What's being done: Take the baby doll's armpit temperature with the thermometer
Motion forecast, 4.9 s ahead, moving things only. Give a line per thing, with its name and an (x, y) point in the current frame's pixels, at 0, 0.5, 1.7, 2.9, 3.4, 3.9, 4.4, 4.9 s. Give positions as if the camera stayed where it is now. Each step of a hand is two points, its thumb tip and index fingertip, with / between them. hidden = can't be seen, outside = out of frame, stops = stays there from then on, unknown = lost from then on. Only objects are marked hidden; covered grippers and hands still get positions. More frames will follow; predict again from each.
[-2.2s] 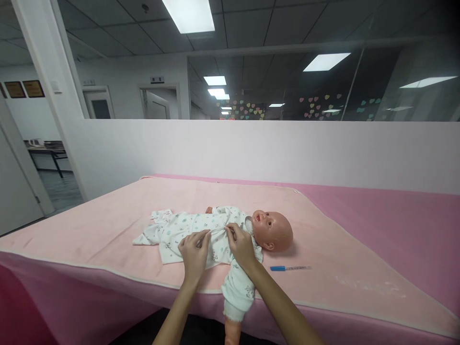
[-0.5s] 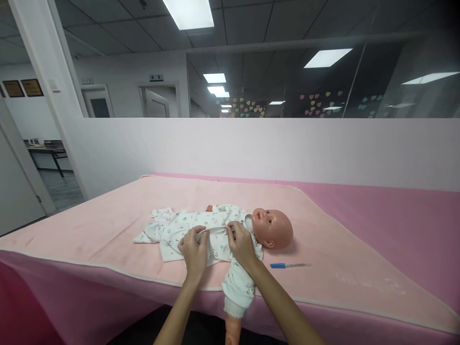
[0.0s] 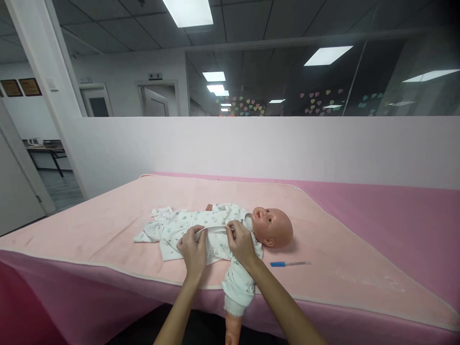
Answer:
thermometer with blue end: (289, 264) (289, 264) (241, 209) hidden hidden hidden hidden hidden
left hand: (205, 230)/(204, 230) (197, 229)/(204, 224) (226, 194)/(224, 195) (226, 203)/(224, 205) (222, 206)/(218, 215) (221, 206)/(218, 214) (221, 208)/(219, 206) (221, 210)/(219, 200)
right hand: (229, 228)/(227, 230) (233, 231)/(227, 226) (251, 206)/(247, 209) (270, 204)/(265, 207) (274, 206)/(267, 212) (280, 203)/(274, 206) (278, 205)/(271, 208) (277, 206)/(268, 211)

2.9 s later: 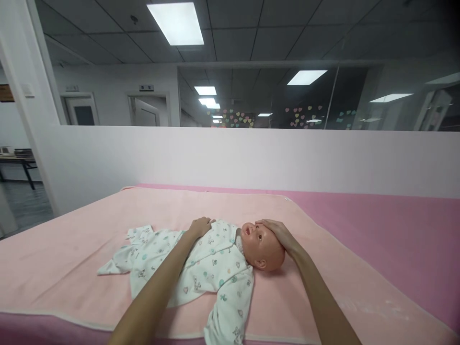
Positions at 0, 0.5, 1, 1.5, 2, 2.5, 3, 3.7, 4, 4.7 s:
left hand: (215, 220)/(213, 222) (210, 224)/(206, 235) (209, 224)/(206, 233) (209, 227)/(208, 224) (208, 230)/(207, 217) (199, 222)/(200, 211) (201, 227)/(205, 216) (203, 227)/(207, 223) stops
right hand: (262, 222)/(256, 226) (267, 224)/(259, 230) (273, 220)/(266, 223) (270, 223)/(263, 226) (269, 224)/(260, 229) (274, 221)/(266, 224) (269, 223)/(260, 228) (268, 223)/(257, 231) (278, 219)/(270, 222) (274, 225)/(270, 224)

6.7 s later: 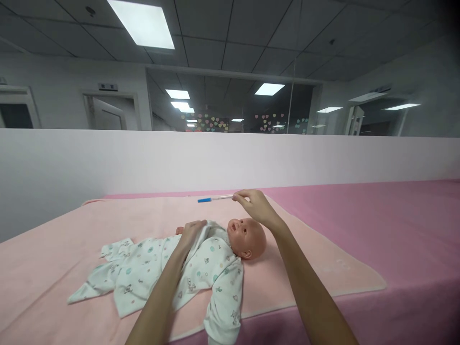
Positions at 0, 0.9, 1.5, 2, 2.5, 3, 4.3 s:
thermometer with blue end: (218, 198) (272, 270) stops
left hand: (210, 223)/(209, 234) (220, 227)/(221, 238) (218, 235)/(222, 230) (218, 239)/(220, 230) (221, 242)/(225, 235) (218, 238)/(219, 233) (216, 241)/(221, 233)
right hand: (234, 198)/(230, 206) (291, 268)/(285, 264) (224, 243)/(219, 232) (221, 241)/(216, 234) (223, 242)/(221, 233) (224, 241)/(224, 233) (221, 242)/(220, 240)

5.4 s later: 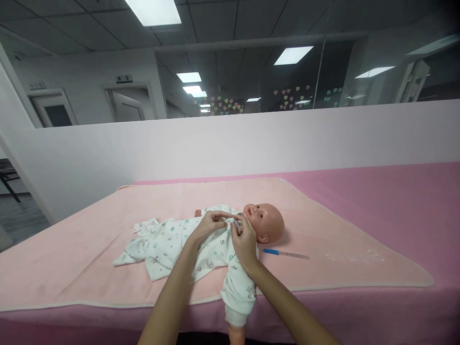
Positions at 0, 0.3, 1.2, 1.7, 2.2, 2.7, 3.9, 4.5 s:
left hand: (229, 224)/(233, 217) (224, 229)/(228, 219) (211, 231)/(214, 235) (214, 233)/(215, 228) (213, 231)/(210, 214) (212, 235)/(212, 217) (208, 237)/(213, 220) (209, 229)/(207, 240)
right hand: (235, 223)/(232, 218) (235, 227)/(226, 219) (215, 234)/(211, 236) (217, 229)/(210, 229) (215, 229)/(209, 228) (217, 230)/(209, 229) (217, 231)/(212, 231) (217, 230)/(212, 232)

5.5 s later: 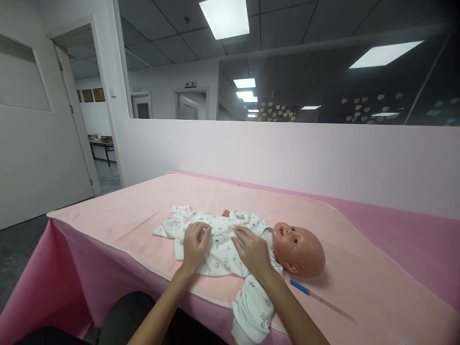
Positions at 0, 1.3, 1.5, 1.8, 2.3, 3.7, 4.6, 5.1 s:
left hand: (210, 229)/(212, 233) (220, 238)/(220, 239) (219, 237)/(219, 237) (216, 239)/(220, 237) (217, 239)/(221, 237) (207, 230)/(207, 234) (220, 241)/(224, 239) (221, 236)/(223, 237)

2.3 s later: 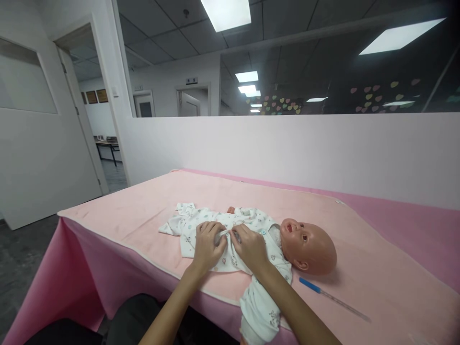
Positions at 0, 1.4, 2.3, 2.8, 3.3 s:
left hand: (223, 235)/(227, 234) (212, 227)/(213, 231) (226, 237)/(230, 236) (227, 233)/(228, 234) (228, 232)/(229, 233)

